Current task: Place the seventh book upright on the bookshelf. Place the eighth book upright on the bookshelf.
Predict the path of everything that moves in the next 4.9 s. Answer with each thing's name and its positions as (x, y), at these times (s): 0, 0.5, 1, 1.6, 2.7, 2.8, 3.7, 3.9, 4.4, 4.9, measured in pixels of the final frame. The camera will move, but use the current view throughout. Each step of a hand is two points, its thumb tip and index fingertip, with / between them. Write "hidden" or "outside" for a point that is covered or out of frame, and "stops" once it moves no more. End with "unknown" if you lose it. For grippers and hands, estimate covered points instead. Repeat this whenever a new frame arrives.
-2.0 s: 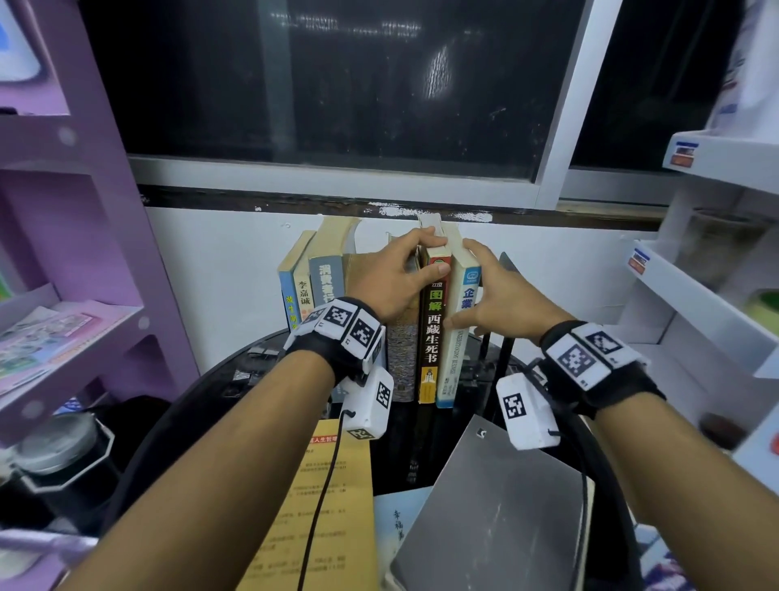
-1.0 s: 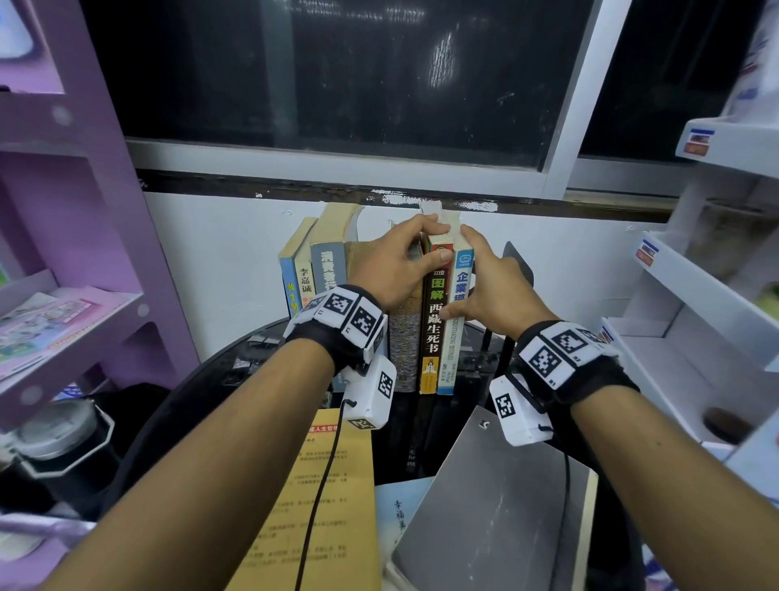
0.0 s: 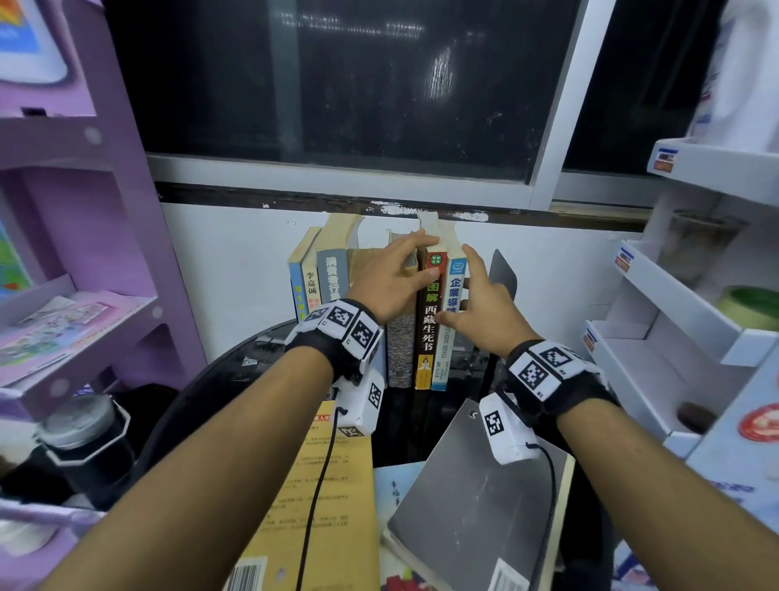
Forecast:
yellow book with red headline: (316, 506) (316, 506) (316, 506) (316, 488) (302, 452) (306, 437) (402, 421) (441, 412) (541, 396) (514, 328)
left hand: (436, 268)/(439, 239) (421, 295)/(420, 263) (357, 373)/(351, 338) (299, 438)/(272, 420) (275, 425)/(247, 370) (272, 402)/(243, 356) (390, 352)/(369, 300) (419, 337)/(405, 288) (455, 276)/(441, 242) (461, 265)/(448, 236)
right hand: (436, 314)/(459, 245) (442, 335)/(455, 272) (374, 418)/(399, 347) (319, 500)/(349, 457) (317, 452)/(347, 382) (319, 437)/(354, 357) (435, 360)/(435, 311) (476, 355)/(466, 296) (572, 305)/(564, 264) (532, 256)/(531, 226)

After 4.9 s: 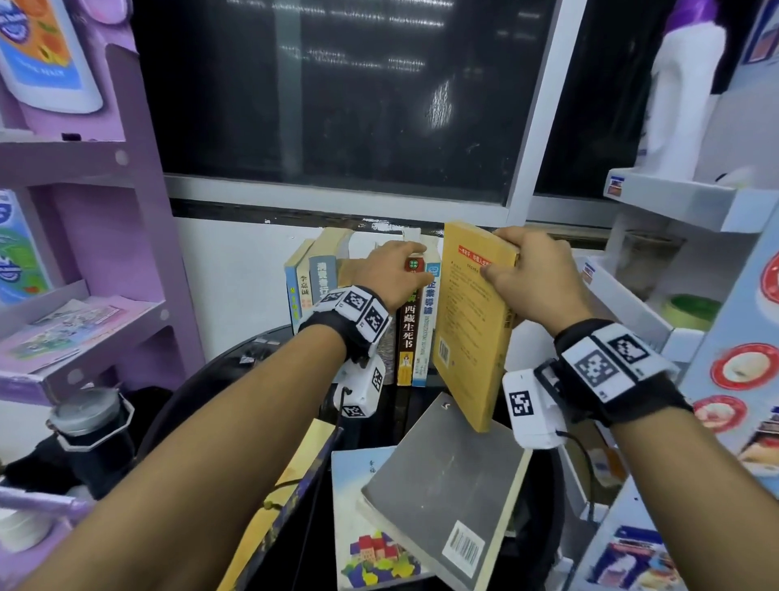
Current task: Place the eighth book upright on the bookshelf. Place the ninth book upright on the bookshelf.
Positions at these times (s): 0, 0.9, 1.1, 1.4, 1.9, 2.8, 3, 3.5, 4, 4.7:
yellow book with red headline: (473, 322) (446, 303) (444, 307) (443, 308) (438, 314) (436, 315) (438, 314) (440, 322) stops
left hand: (431, 270)/(422, 246) (427, 275)/(426, 242) (425, 276)/(424, 241) (425, 276)/(425, 243) (424, 277)/(423, 243) (423, 283)/(421, 242) (420, 287)/(417, 244) (426, 339)/(422, 295) (450, 441)/(427, 405) (446, 467)/(425, 418)
right hand: (484, 260)/(485, 236) (444, 246)/(452, 238) (442, 247)/(449, 241) (442, 249)/(446, 250) (439, 244)/(434, 253) (435, 252)/(438, 244) (440, 262)/(442, 250) (460, 336)/(471, 326) (489, 429)/(514, 416) (483, 459)/(510, 450)

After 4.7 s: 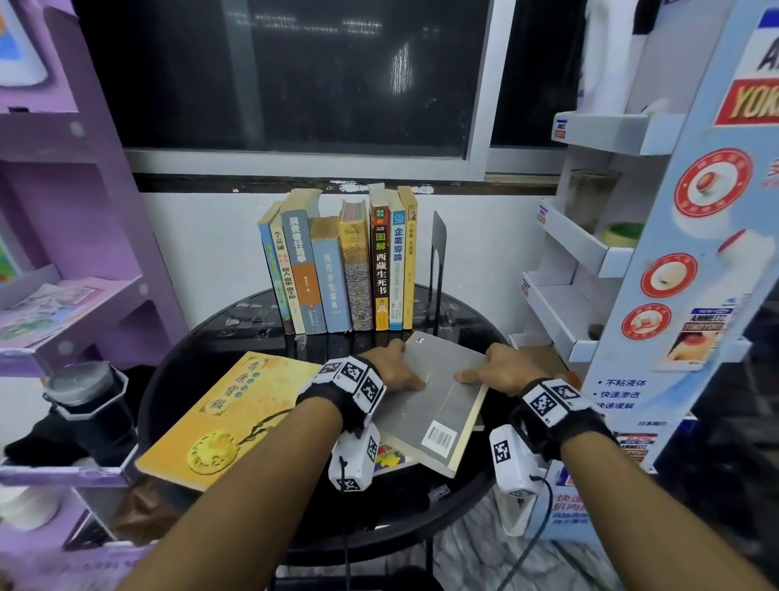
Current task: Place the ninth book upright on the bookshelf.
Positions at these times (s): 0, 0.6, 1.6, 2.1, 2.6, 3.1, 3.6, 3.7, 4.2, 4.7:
gray book with barcode: (433, 400) (432, 396) (400, 331) (399, 336) (431, 320) (449, 294) (450, 279) (448, 277) (429, 270) (424, 276)
left hand: (422, 384)/(403, 349) (422, 385)/(402, 339) (391, 280)/(383, 260) (395, 289)/(392, 265) (390, 241)/(385, 221) (394, 212)/(388, 190) (410, 219)/(412, 196) (410, 219)/(410, 196) stops
right hand: (455, 376)/(478, 368) (455, 371)/(482, 353) (423, 272)/(428, 258) (420, 311)/(414, 259) (453, 282)/(446, 236) (473, 257)/(455, 222) (471, 238)/(454, 215) (465, 238)/(451, 212) (431, 235)/(427, 211) (418, 234)/(416, 214)

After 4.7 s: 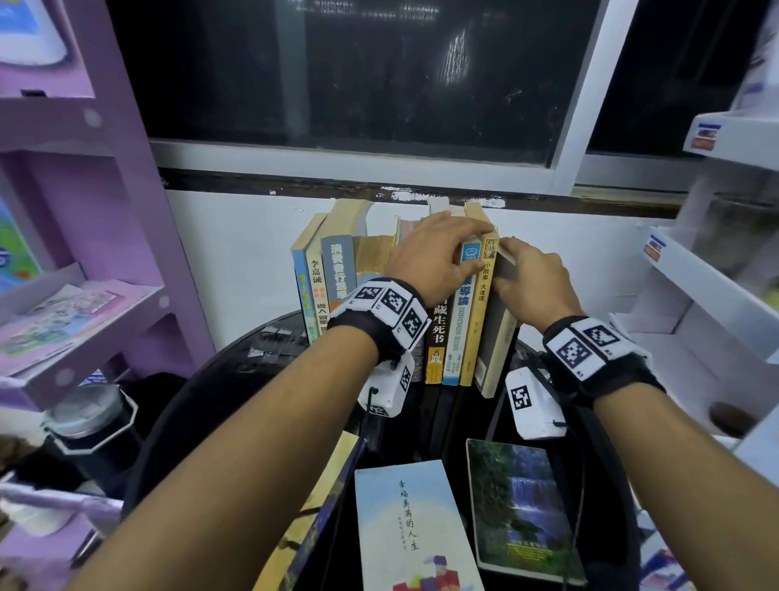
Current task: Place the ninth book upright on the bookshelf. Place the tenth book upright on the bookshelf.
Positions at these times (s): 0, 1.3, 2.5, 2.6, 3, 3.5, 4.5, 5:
light blue book with colorful houses: (414, 536) (414, 536) (414, 536) (414, 536) (414, 536) (421, 524) (426, 509) (435, 457)
left hand: (483, 259)/(488, 224) (484, 267)/(486, 225) (474, 293)/(478, 243) (468, 308)/(473, 257) (445, 395)/(444, 342) (407, 542)/(402, 443) (402, 488)/(389, 463) (430, 393)/(418, 388)
right hand: (497, 273)/(495, 246) (480, 309)/(480, 250) (500, 346)/(511, 265) (498, 360)/(506, 277) (475, 428)/(482, 342) (433, 534)/(434, 432) (432, 520)/(441, 449) (453, 422)/(448, 416)

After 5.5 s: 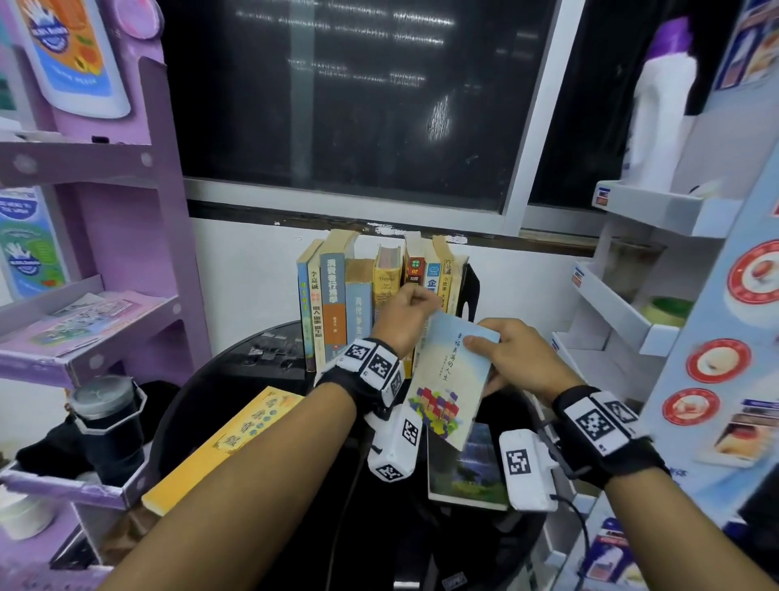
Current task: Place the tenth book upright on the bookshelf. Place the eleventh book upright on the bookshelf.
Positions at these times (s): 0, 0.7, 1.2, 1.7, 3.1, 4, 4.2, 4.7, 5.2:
light blue book with colorful houses: (450, 379) (476, 346) (458, 341) (453, 340) (454, 335) stops
green book with waterfall cover: (466, 468) (466, 468) (466, 468) (466, 468) (466, 468) (466, 463) (465, 463) (467, 440) (464, 408)
left hand: (437, 294)/(438, 295) (456, 255)/(447, 243) (450, 266)/(444, 245) (446, 266)/(443, 247) (445, 281)/(443, 253) (457, 460)/(439, 412) (456, 464)/(442, 410) (461, 425)/(448, 388) (455, 379)/(451, 361)
right hand: (465, 335)/(464, 343) (485, 314)/(488, 323) (459, 314)/(462, 318) (447, 327)/(448, 310) (454, 346)/(458, 317) (464, 457)/(476, 414) (464, 462)/(476, 422) (470, 444)/(478, 394) (468, 381)/(464, 376)

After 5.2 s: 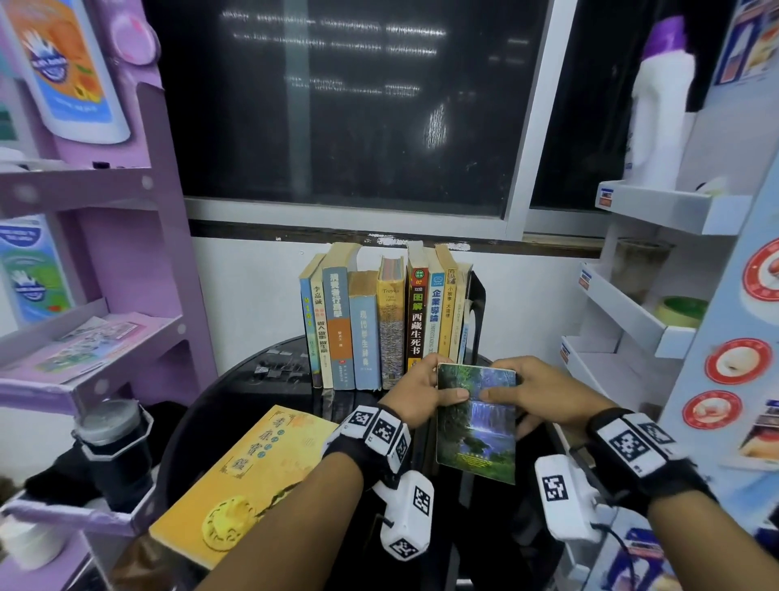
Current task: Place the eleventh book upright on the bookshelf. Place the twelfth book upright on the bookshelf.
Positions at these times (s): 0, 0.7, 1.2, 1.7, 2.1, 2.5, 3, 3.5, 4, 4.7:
green book with waterfall cover: (476, 422) (496, 369) (479, 354) (468, 347) (464, 350) (462, 348) (462, 349) (464, 345) (463, 340) (456, 358)
orange-yellow book with gold pendant picture: (247, 483) (247, 483) (247, 483) (247, 483) (247, 483) (247, 483) (247, 483) (247, 483) (247, 483) (269, 493)
left hand: (466, 392)/(460, 373) (466, 279)/(469, 261) (467, 285)/(463, 256) (458, 286)/(456, 263) (455, 287)/(456, 261) (454, 287)/(455, 262) (453, 287)/(454, 263) (447, 292)/(452, 260) (378, 332)/(381, 307) (292, 439)/(271, 412)
right hand: (478, 394)/(474, 389) (499, 347)/(498, 350) (480, 341)/(482, 340) (462, 354)/(464, 334) (458, 354)/(458, 331) (461, 356)/(457, 328) (463, 353)/(457, 327) (465, 353)/(464, 342) (443, 376)/(450, 359) (309, 445)/(347, 436)

